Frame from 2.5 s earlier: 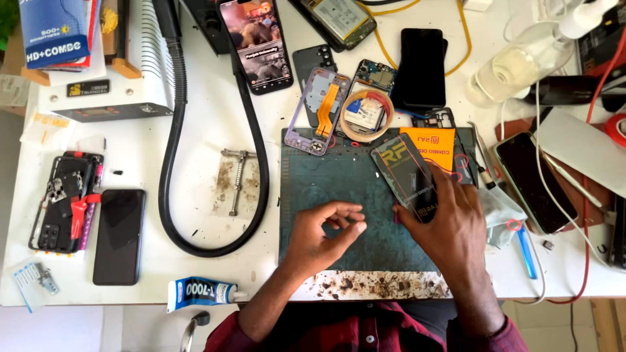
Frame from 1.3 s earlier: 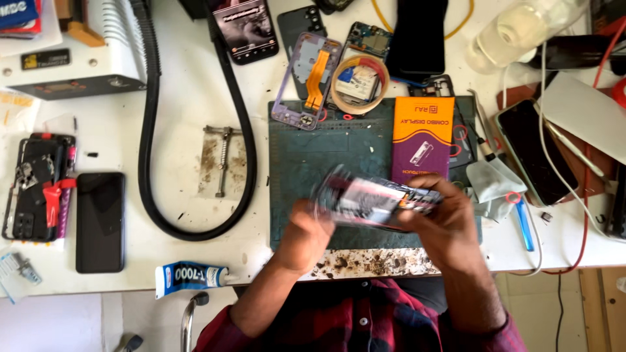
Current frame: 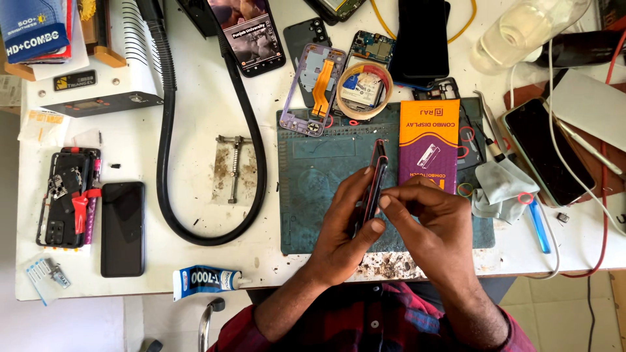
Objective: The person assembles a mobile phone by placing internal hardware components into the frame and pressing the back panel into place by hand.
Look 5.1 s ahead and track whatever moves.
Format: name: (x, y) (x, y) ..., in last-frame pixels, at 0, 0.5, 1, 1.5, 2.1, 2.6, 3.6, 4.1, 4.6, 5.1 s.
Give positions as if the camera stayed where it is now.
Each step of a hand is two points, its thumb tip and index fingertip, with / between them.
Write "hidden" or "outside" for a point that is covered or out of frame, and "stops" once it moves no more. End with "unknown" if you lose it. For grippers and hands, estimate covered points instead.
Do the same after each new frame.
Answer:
opened smartphone with exposed battery: (372, 190) (367, 186) (389, 187) (344, 188) (350, 189) (364, 188) (315, 174) (324, 179) (335, 179) (341, 188)
orange and purple display box: (428, 153) (428, 153) (428, 153) (428, 153) (428, 153) (428, 153) (428, 153) (440, 155) (515, 146) outside
red rubber band: (379, 186) (391, 172) (406, 187) hidden hidden hidden hidden hidden hidden hidden
left hand: (380, 223)/(370, 170) (371, 219)/(367, 169) (395, 228)/(399, 174) (326, 186)/(330, 148) (361, 205)/(344, 148) (368, 221)/(357, 170) (330, 187)/(300, 141) (338, 197)/(307, 148) (343, 191)/(328, 152) (344, 187)/(345, 166)
right hand: (386, 201)/(382, 196) (414, 198)/(407, 203) (439, 168)/(432, 173) (373, 256)/(364, 252) (445, 190)/(452, 179) (383, 181)/(386, 174) (452, 222)/(453, 216) (416, 190)/(491, 145) (509, 191)/(510, 188) (543, 202)/(580, 184)

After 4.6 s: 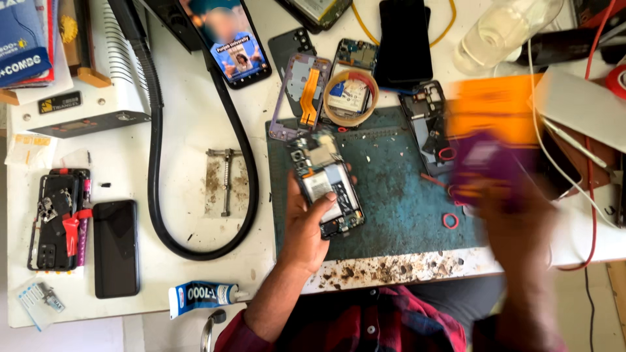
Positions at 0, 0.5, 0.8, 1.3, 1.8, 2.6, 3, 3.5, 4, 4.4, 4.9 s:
opened smartphone with exposed battery: (326, 184) (332, 193) (317, 194) (305, 191) (295, 187) (345, 212) (354, 214) (353, 205) (356, 199) (345, 209) (355, 218)
orange and purple display box: (492, 142) outside (568, 197) stops
black inner back panel of phone: (429, 127) (429, 127) (429, 127) (448, 139) (400, 199) (408, 187) (390, 186) stops
small black speaker module: hidden (437, 135) (437, 135) (449, 149) (399, 209) hidden hidden hidden hidden hidden (415, 202)
left hand: (334, 194)/(317, 157) (335, 191)/(335, 171) (320, 197)/(317, 171) (306, 193)/(303, 167) (298, 189)/(294, 163) (343, 213)/(343, 191) (350, 216)/(350, 190) (349, 222)/(343, 184) (353, 222)/(350, 183) (339, 212)/(340, 183) (333, 208)/(348, 193)
right hand: (497, 186)/(498, 183) (531, 195)/(565, 175) (420, 165)/(481, 117) (437, 175)/(492, 125) (392, 238)/(440, 192) (401, 229)/(414, 200) (375, 212)/(383, 186) (353, 214)/(357, 197) (355, 212)/(361, 200) (373, 230)/(378, 201) (375, 261)/(383, 230)

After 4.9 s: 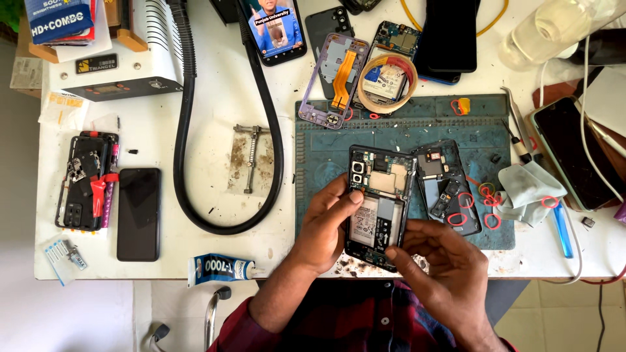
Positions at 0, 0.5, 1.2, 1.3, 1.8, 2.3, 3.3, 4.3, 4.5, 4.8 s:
opened smartphone with exposed battery: (379, 208) (372, 211) (365, 214) (365, 216) (364, 218) (369, 196) (363, 191) (480, 171) (397, 201) (374, 220)
left hand: (358, 195)/(374, 181) (355, 196)/(373, 183) (349, 203)/(366, 193) (348, 207)/(365, 196) (348, 210)/(365, 199) (353, 190)/(365, 178) (347, 179)/(358, 173) (252, 174)/(248, 153) (289, 180)/(299, 169) (351, 249)/(343, 168)
right hand: (394, 254)/(405, 223) (388, 258)/(402, 227) (382, 264)/(396, 237) (382, 266)/(397, 241) (382, 268)/(398, 244) (389, 235)/(395, 205) (385, 229)/(388, 200) (495, 207)/(497, 184) (433, 223)/(426, 199) (408, 224)/(397, 206)

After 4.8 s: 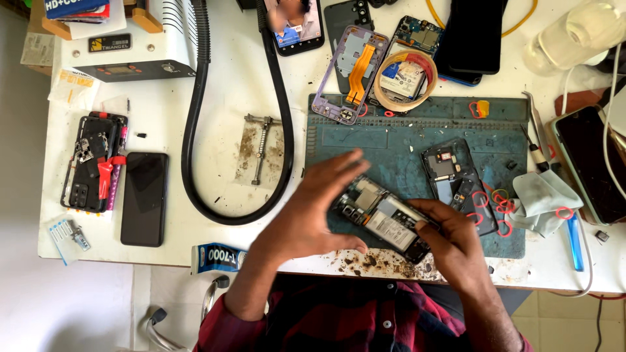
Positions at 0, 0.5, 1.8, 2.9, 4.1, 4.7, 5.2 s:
opened smartphone with exposed battery: (385, 218) (397, 207) (386, 193) (395, 197) (395, 201) (384, 194) (384, 194)
small black speaker module: (461, 195) (461, 195) (461, 195) (461, 195) (520, 185) (460, 203) hidden
left hand: (363, 246)/(361, 163) (367, 223)/(382, 161) (351, 227)/(356, 162) (367, 199)/(364, 170) (375, 222)/(400, 179) (431, 222)/(427, 193) (356, 187)/(360, 169)
right hand: (420, 224)/(410, 206) (413, 240)/(423, 182) (367, 239)/(372, 200) (486, 210)/(482, 195) (483, 192)/(493, 178) (441, 219)/(440, 197) (405, 233)/(424, 194)

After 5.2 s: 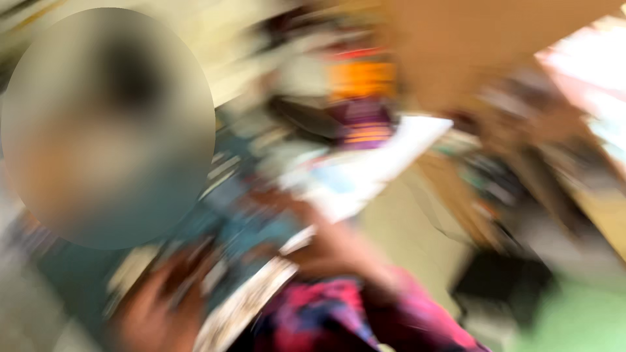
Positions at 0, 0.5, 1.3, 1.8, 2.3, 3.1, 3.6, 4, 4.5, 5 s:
opened smartphone with exposed battery: (161, 284) (187, 258) (227, 219) stops
small black speaker module: hidden hidden (267, 223) (267, 227) (267, 225) (265, 222) (262, 223) (264, 223) (257, 241) (244, 257)
left hand: (208, 229)/(199, 210) (247, 253)/(252, 223) (267, 252)/(259, 234) (265, 251)/(258, 235) (265, 249)/(262, 237) (268, 256)/(268, 239) (271, 237)/(260, 232) (269, 236)/(262, 228) (270, 269)/(236, 245) (251, 271)/(231, 256)
right hand: (262, 258)/(258, 211) (280, 214)/(270, 198) (281, 210)/(278, 196) (277, 223)/(274, 203) (275, 224)/(280, 203) (274, 229)/(270, 206) (279, 205)/(274, 196) (277, 206)/(271, 194) (277, 238)/(273, 216) (276, 254)/(271, 233)

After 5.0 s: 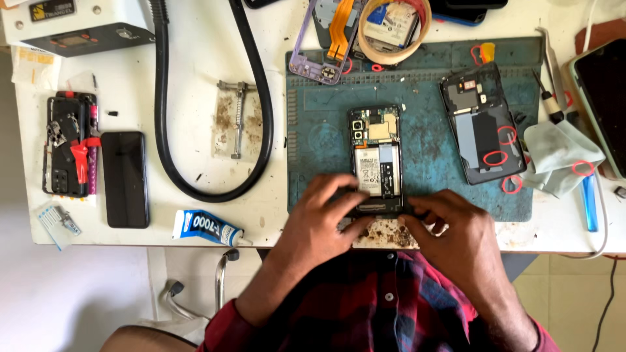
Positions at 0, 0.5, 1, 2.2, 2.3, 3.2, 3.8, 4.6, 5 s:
small black speaker module: (379, 206) (388, 205) (389, 203) (393, 203) (394, 205) (454, 218) (429, 207) (383, 206) (383, 208)
left hand: (376, 222)/(366, 198) (380, 215)/(376, 203) (380, 211)/(365, 210) (376, 201)/(373, 199) (382, 216)/(372, 203) (406, 228)/(396, 203) (397, 232)/(395, 207) (363, 221)/(357, 190) (357, 216)/(360, 199)
right hand: (405, 219)/(411, 197) (404, 219)/(405, 197) (405, 218)/(408, 200) (408, 213)/(404, 199) (410, 209)/(404, 196) (470, 208)/(462, 190) (455, 197)/(452, 181) (411, 206)/(408, 195) (405, 205)/(409, 200)

